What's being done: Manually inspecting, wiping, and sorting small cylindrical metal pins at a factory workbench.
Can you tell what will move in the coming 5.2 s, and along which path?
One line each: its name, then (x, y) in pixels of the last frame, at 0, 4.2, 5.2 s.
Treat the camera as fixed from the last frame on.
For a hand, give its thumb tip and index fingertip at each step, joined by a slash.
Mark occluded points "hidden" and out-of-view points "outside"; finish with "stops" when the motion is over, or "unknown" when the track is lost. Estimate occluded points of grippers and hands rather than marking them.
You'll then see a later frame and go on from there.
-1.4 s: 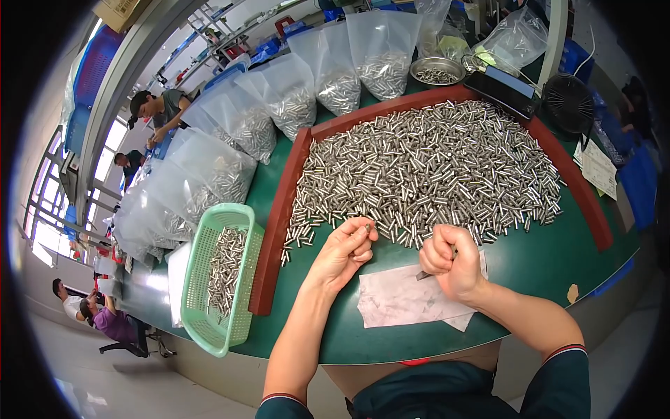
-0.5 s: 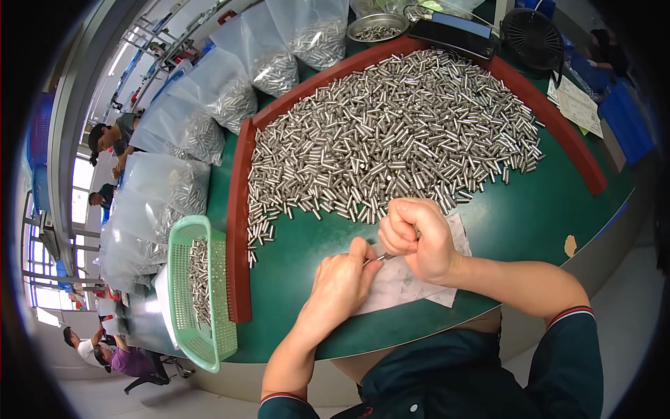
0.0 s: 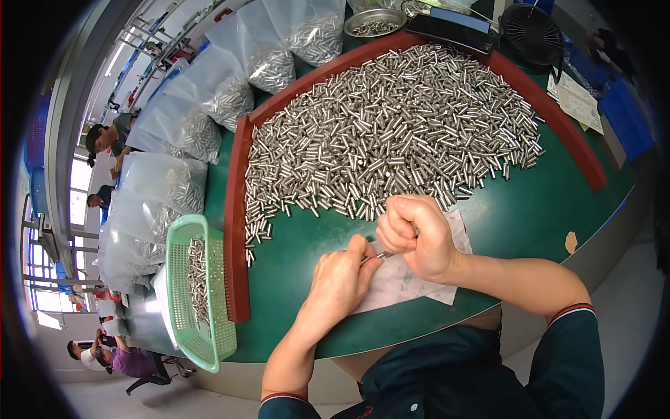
left hand: (373, 260)/(362, 258) (307, 208)/(327, 205) (284, 210)/(276, 211)

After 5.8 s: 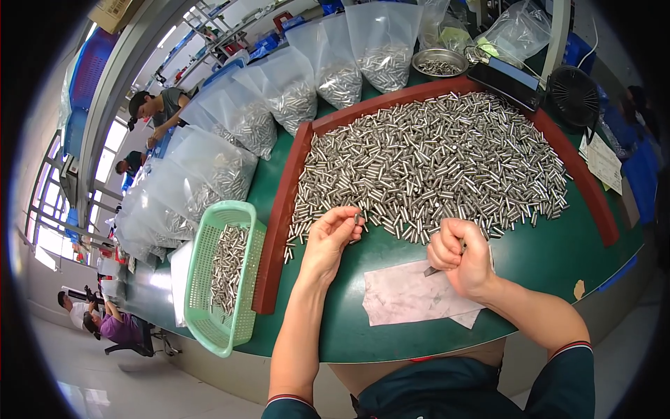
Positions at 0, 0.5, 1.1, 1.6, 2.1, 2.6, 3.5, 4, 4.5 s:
small cylindrical metal pin: (358, 218) (361, 218) (419, 277) (418, 278) (418, 279) (410, 269) (392, 248) (360, 228) hidden
left hand: (352, 220)/(354, 213) (351, 219)/(359, 215) (414, 283)/(412, 278) (414, 283)/(407, 280) (413, 282)/(409, 280) (416, 280)/(410, 277) (382, 244)/(390, 246) (349, 222)/(365, 229) (324, 209)/(332, 227)
right hand: (448, 224)/(459, 251) (448, 225)/(459, 252) (449, 225)/(459, 254) (449, 231)/(458, 260) (446, 233)/(455, 262) (432, 250)/(441, 276) (441, 233)/(454, 260) (449, 226)/(460, 254) unknown

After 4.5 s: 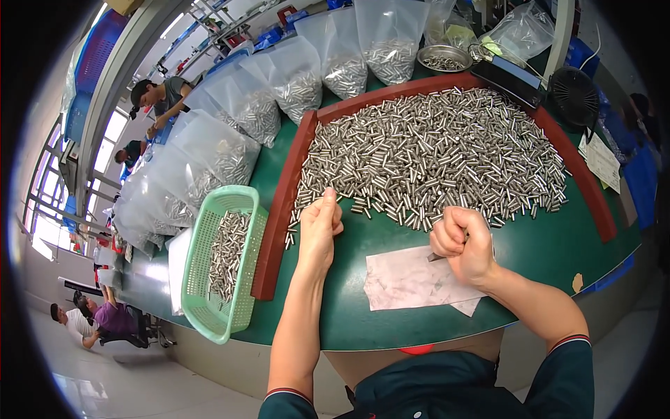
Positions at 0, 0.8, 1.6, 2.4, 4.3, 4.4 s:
left hand: (328, 194)/(336, 212) (412, 268)/(410, 266) (413, 270)/(407, 271) (417, 267)/(412, 268) (363, 215)/(356, 207) (362, 215)/(354, 207)

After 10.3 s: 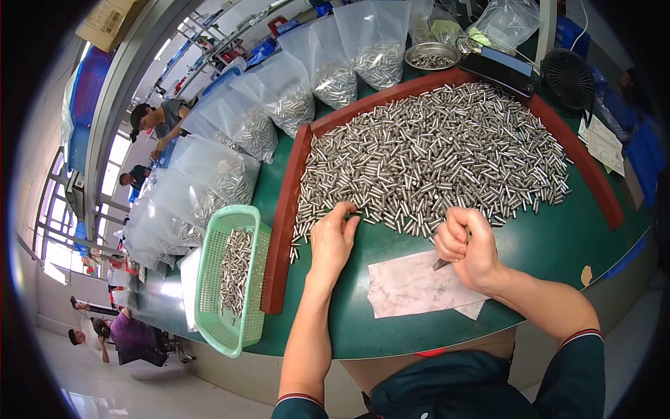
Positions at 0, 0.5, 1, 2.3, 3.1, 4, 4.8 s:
small cylindrical metal pin: (354, 214) (379, 231) (376, 232) (424, 271) (423, 272) (396, 241) hidden
left hand: (352, 220)/(347, 215) (372, 229)/(377, 229) (368, 229)/(373, 229) (417, 275)/(411, 273) (416, 276)/(410, 275) (390, 246)/(391, 244) (363, 229)/(358, 225)

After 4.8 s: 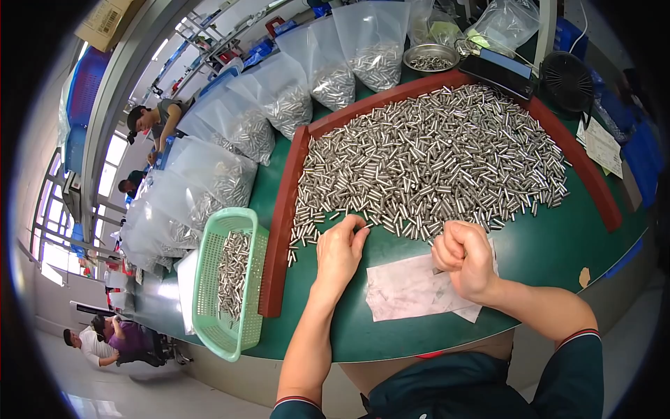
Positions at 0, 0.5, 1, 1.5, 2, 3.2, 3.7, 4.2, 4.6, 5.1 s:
small cylindrical metal pin: (367, 226) (370, 218) (363, 223) (355, 229) (346, 235) hidden hidden hidden hidden hidden
small cylindrical metal pin: hidden hidden hidden hidden hidden (352, 216) (368, 222) (373, 230) (424, 270) (422, 271)
left hand: (363, 231)/(358, 227) (359, 222)/(366, 218) (358, 221)/(367, 220) (363, 224)/(369, 228) (331, 211)/(349, 228) (344, 219)/(352, 218) (362, 225)/(362, 219) (374, 235)/(366, 226) (413, 272)/(412, 267) (413, 276)/(411, 273)

